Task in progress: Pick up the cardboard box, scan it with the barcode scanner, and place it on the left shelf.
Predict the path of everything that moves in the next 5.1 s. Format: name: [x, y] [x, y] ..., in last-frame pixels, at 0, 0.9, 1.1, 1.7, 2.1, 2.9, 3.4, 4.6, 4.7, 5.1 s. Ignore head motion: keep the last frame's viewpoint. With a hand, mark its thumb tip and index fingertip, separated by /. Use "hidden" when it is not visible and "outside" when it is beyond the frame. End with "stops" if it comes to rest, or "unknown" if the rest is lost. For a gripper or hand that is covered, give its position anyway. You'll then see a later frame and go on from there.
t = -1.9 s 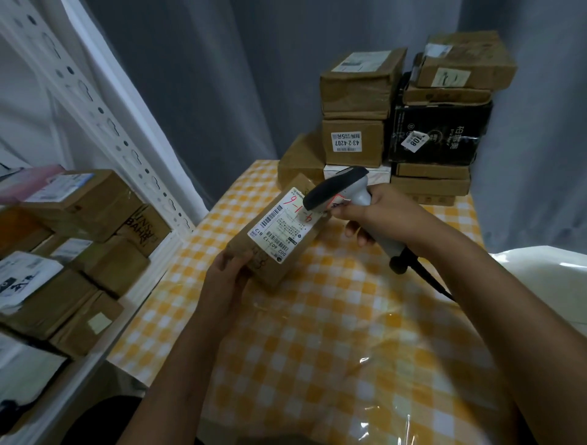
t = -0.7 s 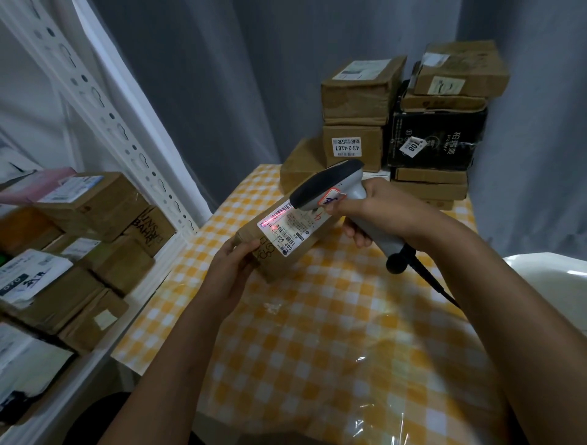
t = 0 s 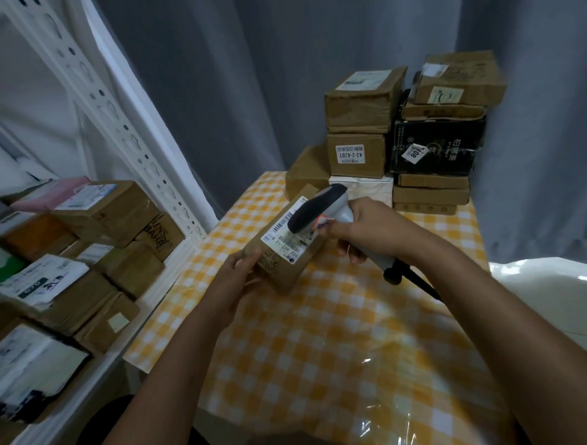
black and grey barcode scanner: [335, 213] [85, 259] [66, 281] [34, 310] [51, 307] [229, 213] [357, 192] [370, 187] stops
cardboard box marked 9-1-6: [288, 239] outside outside outside outside outside stops
cardboard box labeled 15H: [308, 169] [308, 169] [308, 169] [308, 169] [308, 169] [308, 169] [308, 169] [310, 163] [310, 163] [296, 188]
left hand: [259, 249]/[261, 253] outside outside outside outside [195, 248]/[199, 234] [303, 212]/[298, 194] [326, 178]/[303, 163] [322, 179]/[300, 163] [279, 179]/[271, 181]
right hand: [316, 224]/[325, 232] [55, 282]/[88, 283] [41, 309]/[76, 304] [7, 339]/[57, 328] [26, 335]/[75, 326] [220, 231]/[237, 237] [345, 203]/[352, 205] [358, 196]/[364, 203] [358, 196]/[364, 203] [352, 195]/[357, 202]

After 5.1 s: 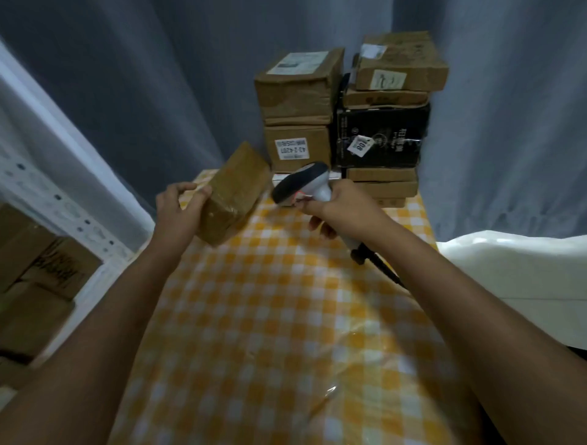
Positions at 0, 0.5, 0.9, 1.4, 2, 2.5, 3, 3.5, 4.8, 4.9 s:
black and grey barcode scanner: [314, 188] [316, 199] [322, 193] [309, 179] [286, 188] [288, 181] [228, 215] outside outside outside
cardboard box labeled 15H: [233, 194] [231, 226] [219, 220] [243, 215] [239, 216] [240, 217] [195, 239] outside outside outside
left hand: [210, 185]/[202, 187] [187, 221]/[202, 207] [199, 221]/[194, 236] [248, 260]/[236, 257] [248, 260]/[236, 256] [247, 260]/[238, 255] [204, 282]/[207, 276] outside outside outside
right hand: [297, 199]/[303, 206] [300, 213]/[304, 216] [303, 206]/[304, 209] [286, 194]/[291, 209] [262, 208]/[276, 225] [266, 203]/[285, 227] [205, 235]/[232, 251] outside outside outside

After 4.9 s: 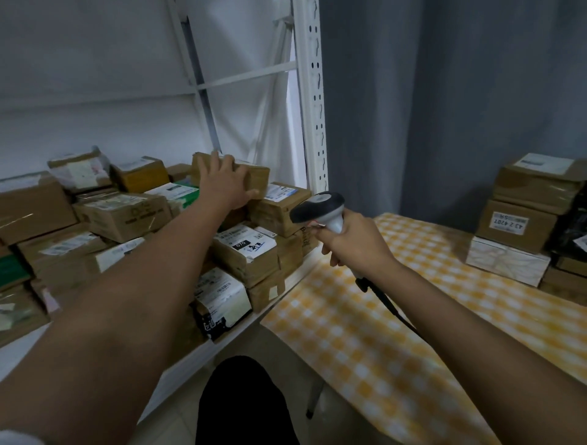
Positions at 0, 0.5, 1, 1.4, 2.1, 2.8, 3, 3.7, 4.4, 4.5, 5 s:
black and grey barcode scanner: [327, 214] [331, 216] [326, 223] [374, 219] [570, 256] [576, 268] [580, 272] [586, 273] [536, 271] [519, 267] [467, 245]
cardboard box labeled 15H: [231, 178] [223, 167] [172, 176] [178, 176] stops
cardboard box marked 4-1-6: [539, 182] [539, 182] [539, 182] [539, 182] [539, 182] [549, 177] [548, 177] [541, 177] [412, 270] [405, 285] [388, 292]
left hand: [258, 192]/[245, 167] [231, 187]/[227, 153] [185, 201]/[174, 164] [272, 195]/[273, 155] [532, 202]/[508, 171] outside/[533, 154] [586, 181]/[533, 157] [585, 178]/[545, 153] [423, 283]/[397, 250] [421, 307]/[393, 271] [406, 320]/[371, 278]
right hand: [311, 224]/[323, 230] [315, 224]/[326, 232] [310, 231]/[323, 240] [360, 229]/[369, 238] [550, 262]/[554, 266] [557, 272]/[565, 288] [562, 278]/[567, 289] [566, 277]/[571, 291] [519, 280]/[524, 284] [503, 276]/[507, 279] [452, 256]/[454, 259]

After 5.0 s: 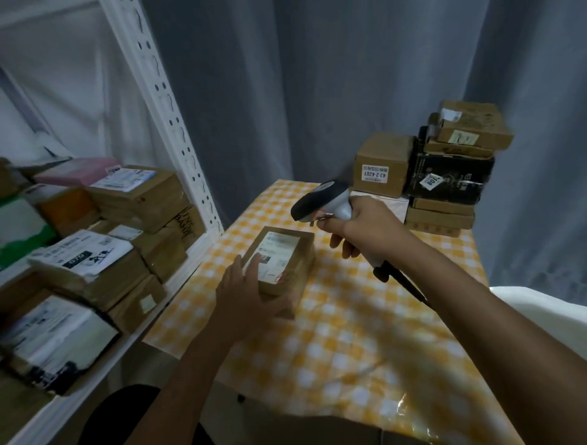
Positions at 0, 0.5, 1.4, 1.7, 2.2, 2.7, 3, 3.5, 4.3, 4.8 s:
black and grey barcode scanner: [332, 206] [322, 214] [313, 205] [310, 215] [309, 214] [224, 202] [171, 175] [79, 304] [69, 354] [119, 314]
cardboard box marked 4-1-6: [278, 266] [283, 272] [268, 254] [268, 252] [268, 252] [204, 245] outside hidden outside outside
left hand: [292, 294]/[258, 256] [277, 287]/[271, 280] [265, 283]/[252, 266] [269, 281]/[257, 267] [269, 281]/[256, 266] [208, 268]/[191, 255] outside unknown
right hand: [320, 219]/[323, 222] [307, 227]/[315, 234] [291, 221]/[293, 230] [290, 229]/[289, 240] [288, 230]/[290, 247] [203, 222]/[220, 249] [128, 199]/[174, 204] [55, 339]/[101, 321] [39, 403]/[93, 366] [101, 343]/[136, 335]

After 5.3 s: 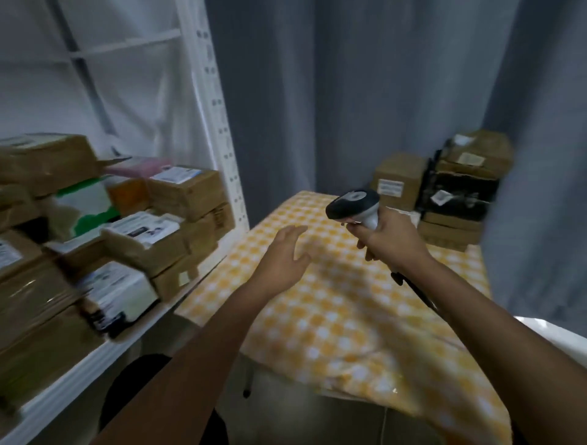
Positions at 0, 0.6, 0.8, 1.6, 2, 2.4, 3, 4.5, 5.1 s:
black and grey barcode scanner: [360, 210] [431, 216] [431, 214] [430, 215] [406, 230] [386, 207] [375, 187] [332, 200] [309, 177]
cardboard box labeled 43-2-4207: [398, 181] [398, 181] [398, 181] [381, 169] [316, 231] [318, 243] [299, 230] [295, 241] [238, 212]
left hand: [308, 253]/[305, 226] [407, 189]/[386, 167] [417, 182]/[405, 161] [386, 160]/[373, 151] [298, 213]/[312, 225] [303, 229]/[302, 224] [289, 238]/[290, 243] [284, 267]/[288, 261] [234, 242]/[234, 234]
right hand: [350, 223]/[356, 226] [418, 221]/[423, 231] [419, 221]/[422, 232] [418, 222]/[423, 233] [395, 238]/[403, 244] [374, 217]/[376, 224] [358, 199]/[360, 206] [317, 210]/[317, 221] [290, 188]/[291, 201]

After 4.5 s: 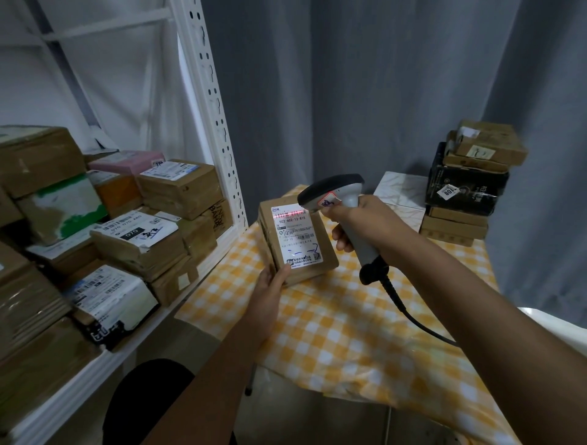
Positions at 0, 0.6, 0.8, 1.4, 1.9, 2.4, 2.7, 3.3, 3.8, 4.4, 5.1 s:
black and grey barcode scanner: [342, 197] [321, 174] [298, 170] [280, 190] [264, 193] [167, 256] [141, 286] [132, 308] [166, 299] [392, 224] [438, 219]
cardboard box labeled 43-2-4207: [297, 239] [239, 211] [165, 187] [115, 212] [96, 198] outside outside outside outside hidden hidden
left hand: [289, 267]/[292, 261] [238, 244]/[236, 235] [149, 223]/[140, 216] [98, 195]/[59, 193] [92, 191]/[50, 179] outside outside outside outside [340, 256]/[336, 239] [409, 216]/[392, 193]
right hand: [327, 209]/[326, 220] [300, 185]/[301, 200] [277, 181]/[281, 200] [260, 204]/[265, 213] [243, 207]/[251, 219] [149, 279]/[177, 277] [128, 310]/[159, 315] [118, 333]/[142, 333] [149, 322]/[174, 319] [384, 237]/[389, 241] [427, 229]/[432, 241]

